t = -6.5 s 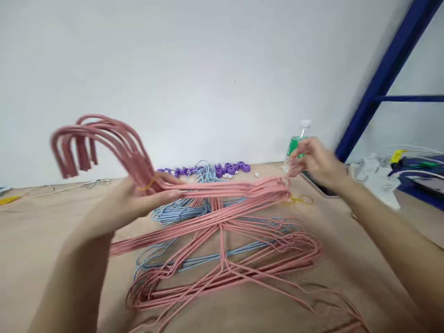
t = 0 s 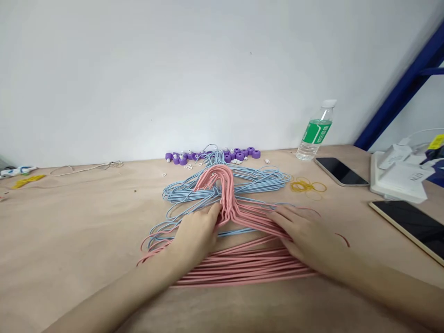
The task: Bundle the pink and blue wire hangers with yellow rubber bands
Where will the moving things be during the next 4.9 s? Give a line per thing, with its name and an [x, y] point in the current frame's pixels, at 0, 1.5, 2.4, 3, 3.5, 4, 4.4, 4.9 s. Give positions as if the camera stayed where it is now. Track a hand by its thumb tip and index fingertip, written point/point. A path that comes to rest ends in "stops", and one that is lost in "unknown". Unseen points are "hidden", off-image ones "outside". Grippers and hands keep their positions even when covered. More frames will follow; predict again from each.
bunch of pink wire hangers: [232, 236] [230, 215] [225, 204] [218, 170] [220, 171] [216, 166] [214, 163] [211, 163]
loose pile of pink and blue hangers: [229, 235] [230, 229] [225, 212] [218, 181] [220, 179] [218, 174] [216, 171] [213, 170]
left hand: [211, 223]/[219, 220] [203, 206]/[205, 207] [199, 198]/[204, 194] [208, 169]/[202, 169] [208, 169]/[204, 165] [206, 168]/[201, 166] [207, 161]/[203, 156] [206, 162]/[203, 157]
right hand: [286, 229]/[267, 228] [267, 204]/[257, 204] [238, 163]/[232, 155] unknown

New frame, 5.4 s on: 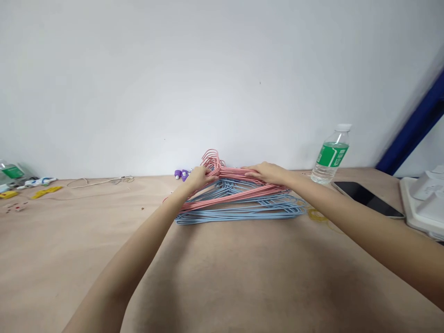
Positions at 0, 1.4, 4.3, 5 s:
bunch of pink wire hangers: [222, 183] [232, 215] [243, 231] [243, 236]
left hand: [217, 178]/[209, 180] [220, 204]/[222, 207] unknown
right hand: [245, 174]/[237, 171] [264, 207]/[261, 208] [286, 221]/[266, 211] [282, 221]/[270, 218]

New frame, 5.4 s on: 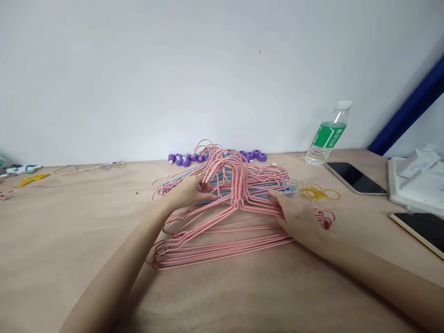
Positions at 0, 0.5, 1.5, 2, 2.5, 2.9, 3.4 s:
bunch of pink wire hangers: [237, 217] [236, 220] [235, 226] [239, 226] [280, 288] [269, 286] [244, 251]
loose pile of pink and blue hangers: [216, 180] [216, 180] [219, 193] [217, 200] [221, 209] [223, 205] [223, 212]
left hand: [214, 196]/[210, 195] [221, 205]/[219, 211] [223, 199]/[228, 199] [212, 193]/[202, 183] [215, 193]/[211, 186] [219, 190]/[215, 187] [219, 202]/[216, 182]
right hand: [281, 207]/[261, 196] [267, 207]/[256, 194] [277, 208]/[255, 200] [283, 211]/[258, 203] [338, 275]/[294, 257] [340, 284]/[283, 257] [304, 245]/[266, 225]

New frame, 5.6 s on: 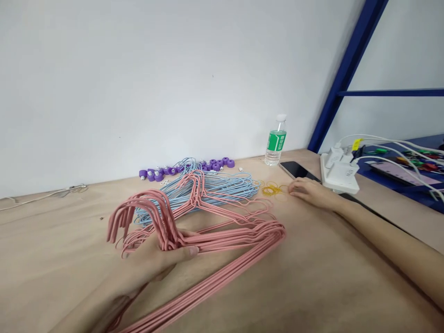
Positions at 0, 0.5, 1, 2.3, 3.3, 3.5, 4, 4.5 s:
bunch of pink wire hangers: [180, 259] [173, 248] [171, 246] [181, 242] [212, 247] [214, 246] [213, 246] [214, 251]
yellow rubber band: [285, 188] [281, 187] [262, 201] [255, 188] [281, 193] [279, 192] [277, 191] [261, 187]
left hand: [203, 247]/[190, 264] [184, 229]/[151, 249] [179, 222]/[149, 241] [183, 220]/[173, 238] [276, 186]/[292, 198] [288, 191]/[276, 191] [256, 166]/[238, 175] [204, 192]/[206, 170]
right hand: [289, 191]/[289, 193] [282, 182]/[285, 184] [260, 205]/[264, 206] [265, 179]/[249, 169] [256, 188]/[256, 183] [252, 190]/[259, 185] [259, 192]/[263, 182] [254, 195]/[259, 182]

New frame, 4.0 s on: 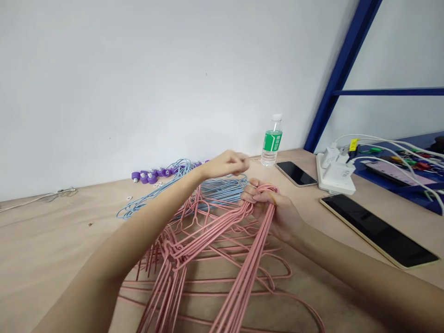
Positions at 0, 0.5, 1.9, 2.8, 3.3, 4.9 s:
bunch of pink wire hangers: [205, 259] [205, 265] [207, 267] [208, 274] [201, 268] [219, 270]
yellow rubber band: [273, 199] [256, 194] [262, 205] [258, 203] [254, 194] [275, 229]
left hand: [251, 170]/[232, 180] [196, 199]/[198, 175] [260, 221]/[257, 221] [261, 223]/[260, 221] [256, 195]/[254, 205] unknown
right hand: [253, 198]/[258, 187] [248, 202]/[254, 187] [265, 210]/[245, 208] [262, 205]/[253, 215] [278, 208]/[285, 220] [297, 226]/[281, 228]

